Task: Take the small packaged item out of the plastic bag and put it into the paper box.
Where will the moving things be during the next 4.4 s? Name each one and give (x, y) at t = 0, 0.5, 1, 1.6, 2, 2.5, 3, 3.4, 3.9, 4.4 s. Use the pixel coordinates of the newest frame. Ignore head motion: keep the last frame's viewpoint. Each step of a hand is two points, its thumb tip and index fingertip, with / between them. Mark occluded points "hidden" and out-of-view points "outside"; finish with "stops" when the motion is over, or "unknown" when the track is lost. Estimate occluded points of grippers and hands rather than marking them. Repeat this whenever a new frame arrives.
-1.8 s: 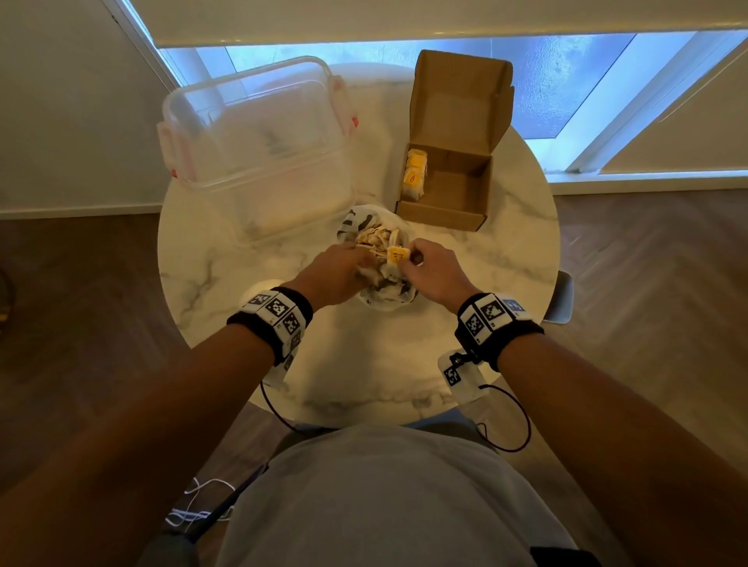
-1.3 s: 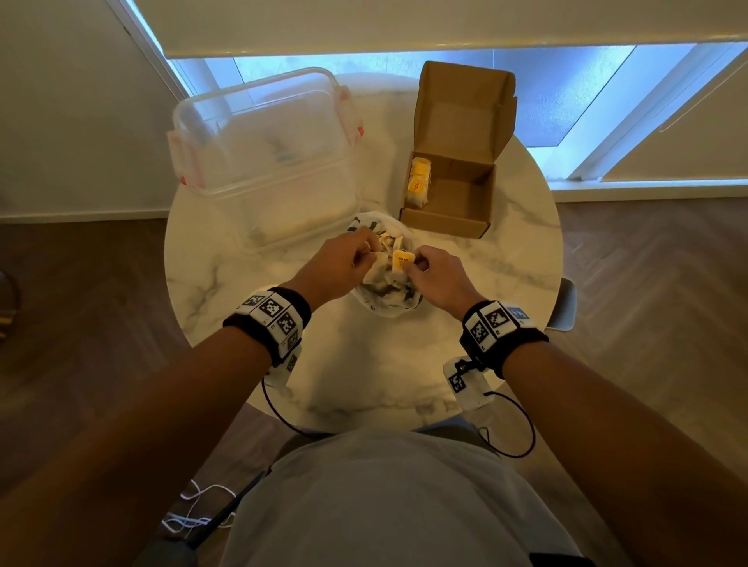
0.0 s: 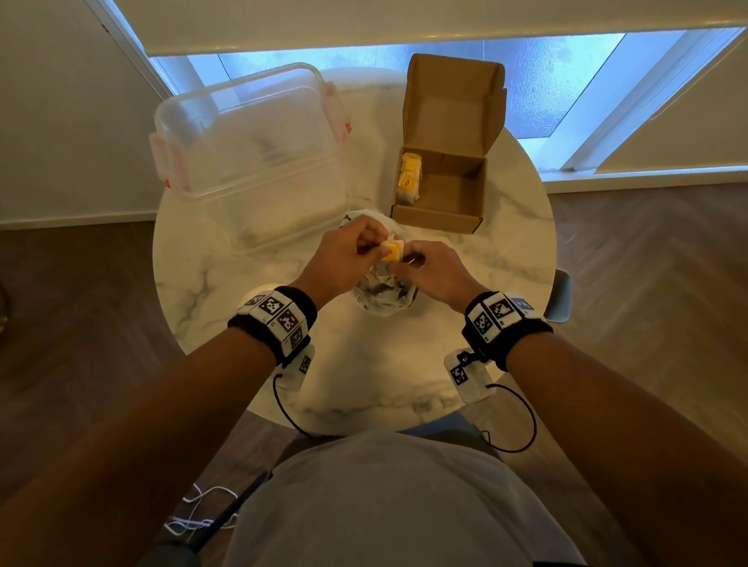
tea bag with yellow tag: (392, 251) (427, 183) (412, 191) stops
left hand: (388, 250)/(385, 236) (400, 206)/(403, 198) (400, 210)/(406, 208) (399, 209)/(407, 209) (395, 202)/(405, 198) (360, 270)/(370, 252) (366, 257)/(367, 255) (365, 267)/(366, 259) (366, 283)/(368, 273) (377, 262)/(375, 259)
right hand: (390, 264)/(393, 260) (424, 192)/(429, 197) (410, 198)/(416, 204) (419, 202)/(412, 196) (419, 191)/(420, 187) (394, 273)/(391, 267) (399, 271)/(397, 264) (396, 270)/(391, 267) (387, 252)/(390, 270) (394, 253)/(384, 252)

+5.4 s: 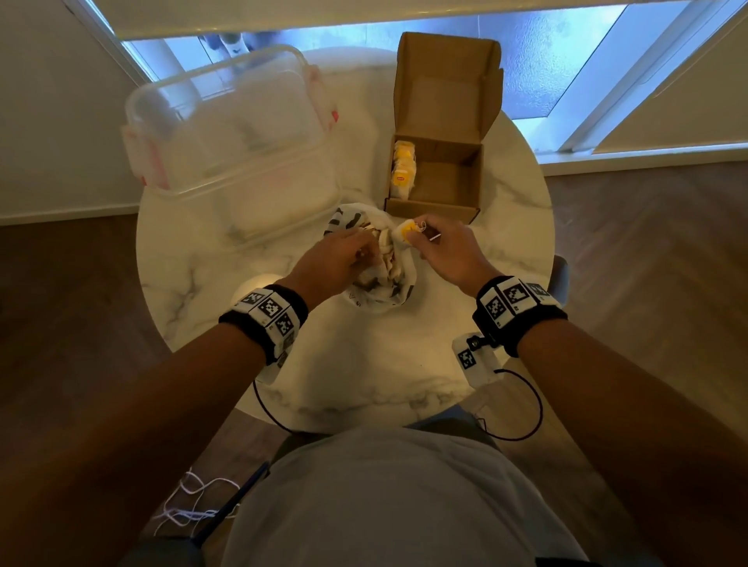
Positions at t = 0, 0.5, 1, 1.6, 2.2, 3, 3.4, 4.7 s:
tea bag with yellow tag: (407, 231) (386, 248) (387, 251) (417, 168) (416, 168) (413, 179) (413, 169) (405, 178)
left hand: (376, 261)/(375, 257) (382, 259)/(384, 240) (383, 249)/(381, 236) (398, 196)/(399, 188) (401, 213)/(398, 208) (402, 178)/(402, 170) (406, 169)/(404, 161) (401, 200)/(393, 196)
right hand: (408, 230)/(408, 227) (394, 255)/(395, 247) (391, 262)/(394, 241) (418, 176)/(423, 181) (416, 176)/(420, 180) (413, 191)/(416, 187) (410, 182)/(413, 181) (405, 191)/(412, 182)

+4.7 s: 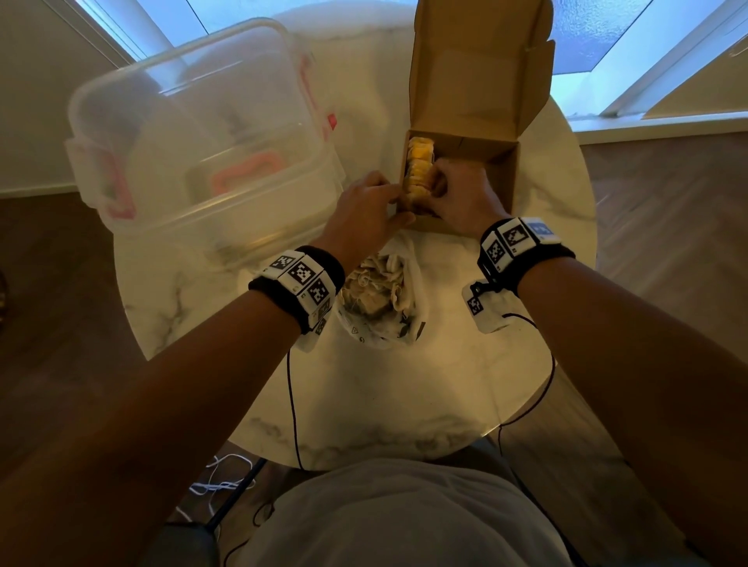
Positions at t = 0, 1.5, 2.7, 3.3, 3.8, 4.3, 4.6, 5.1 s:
tea bag with yellow tag: (418, 189) (416, 222) hidden hidden hidden hidden hidden hidden
tea bag with yellow tag: hidden (396, 293) (417, 192) (421, 198) (419, 206) (415, 214) stops
left hand: (412, 217)/(403, 209) (385, 284)/(388, 267) (404, 216)/(398, 212) (409, 215)/(402, 212) (402, 223)/(403, 218) (375, 286)/(375, 274) (376, 282)/(375, 280) (372, 298)/(369, 284)
right hand: (417, 201)/(427, 189) (403, 297)/(406, 298) (412, 203)/(429, 206) (417, 214)/(430, 210) (431, 199)/(436, 189) (414, 305)/(411, 305) (401, 304)/(404, 283) (391, 305)/(389, 287)

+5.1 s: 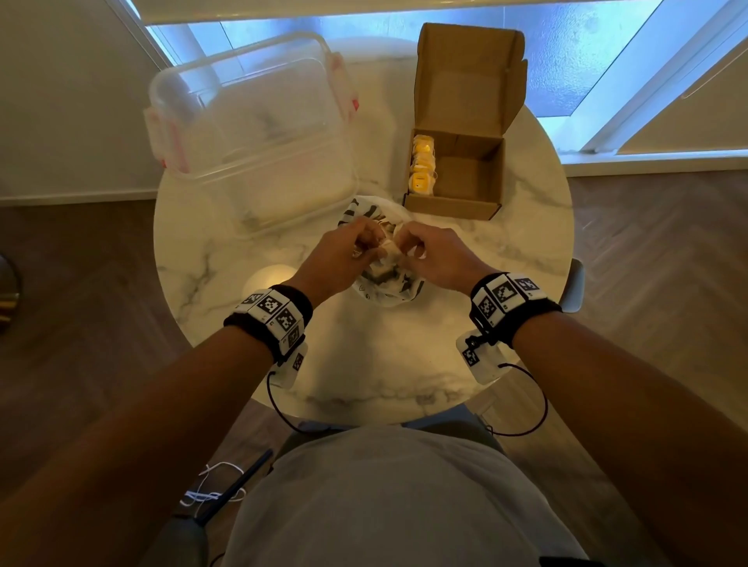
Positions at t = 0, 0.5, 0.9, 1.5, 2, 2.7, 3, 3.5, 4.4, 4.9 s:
tea bag with yellow tag: hidden hidden hidden hidden hidden (395, 224) (412, 213) (410, 211) (415, 203) (387, 222)
left hand: (383, 251)/(381, 239) (380, 257)/(380, 250) (379, 254)/(379, 248) (377, 252)/(377, 246) (397, 241)/(395, 234) (405, 254)/(411, 243) (399, 247)/(404, 250) (382, 241)/(387, 228) (363, 247)/(367, 233) (381, 228)/(376, 209)
right hand: (398, 262)/(396, 246) (403, 254)/(405, 251) (401, 255)/(405, 251) (401, 257)/(410, 252) (397, 238)/(403, 227) (404, 213)/(401, 208) (425, 203)/(421, 201) (421, 205)/(419, 206) (424, 185)/(414, 181) (392, 218)/(398, 204)

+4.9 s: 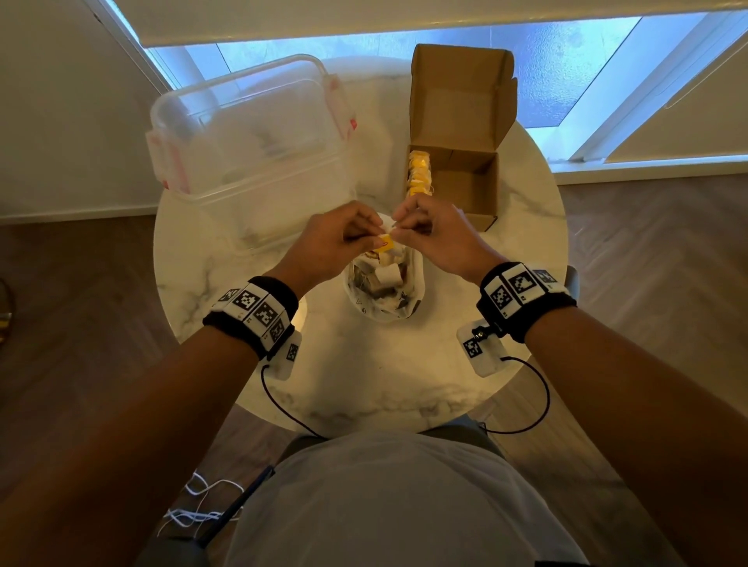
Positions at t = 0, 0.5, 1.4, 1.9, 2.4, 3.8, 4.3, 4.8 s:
tea bag with yellow tag: (387, 237) (395, 241) (391, 235) (405, 225) (395, 232) (440, 173) (444, 169) (445, 168)
left hand: (381, 244)/(376, 224) (383, 261)/(389, 238) (388, 240)/(380, 251) (382, 263)/(386, 253) (390, 245)/(385, 224) (422, 211)/(433, 209) stops
right hand: (392, 233)/(397, 219) (397, 239)/(403, 220) (398, 240)/(402, 224) (411, 222)/(415, 211) (407, 230)/(415, 215) (448, 171)/(448, 169) (445, 183)/(448, 177) (458, 158)/(465, 158)

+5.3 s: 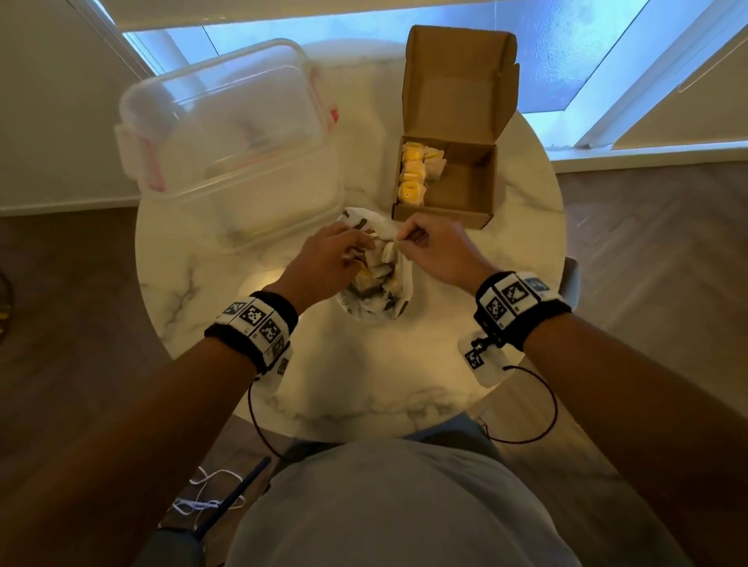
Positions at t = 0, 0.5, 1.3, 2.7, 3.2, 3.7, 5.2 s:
tea bag with yellow tag: hidden (375, 260) (393, 268) (389, 258) (387, 254) (437, 194) (435, 169)
left hand: (355, 266)/(370, 249) (362, 259)/(356, 246) (358, 283)/(362, 265) (379, 268)/(383, 241) (383, 252)/(379, 236) (415, 189)/(417, 180) (409, 209)/(416, 201)
right hand: (402, 243)/(400, 241) (384, 277)/(381, 272) (393, 272)/(400, 280) (396, 258)/(397, 257) (395, 265)/(394, 255) (439, 199)/(441, 195) (454, 173)/(448, 167)

